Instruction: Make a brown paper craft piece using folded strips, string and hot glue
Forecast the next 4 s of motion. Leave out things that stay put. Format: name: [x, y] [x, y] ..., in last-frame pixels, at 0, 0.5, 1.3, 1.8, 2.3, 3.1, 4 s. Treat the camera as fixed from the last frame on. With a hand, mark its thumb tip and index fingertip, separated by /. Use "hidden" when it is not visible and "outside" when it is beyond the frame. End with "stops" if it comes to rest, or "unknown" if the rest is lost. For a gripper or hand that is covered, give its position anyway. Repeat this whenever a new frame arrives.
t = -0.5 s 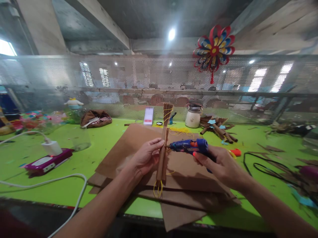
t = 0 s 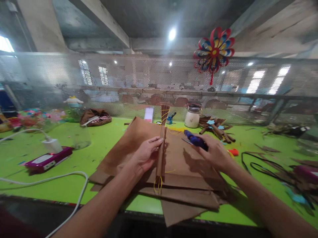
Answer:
folded brown paper strips with yellow string: [161, 145] [163, 147] [169, 150] [171, 152] [170, 152] [172, 153] [170, 151]
blue hot glue gun: [197, 141] [191, 152] [188, 154] stops
left hand: [164, 142]/[165, 140] [166, 143]/[166, 142] [170, 149]/[176, 148] [171, 149]/[178, 147] stops
right hand: [195, 146]/[193, 139] [194, 157]/[192, 147] [176, 136]/[173, 145] [178, 136]/[175, 147] [176, 142]/[170, 147] [179, 138]/[172, 146] [175, 143]/[173, 152]

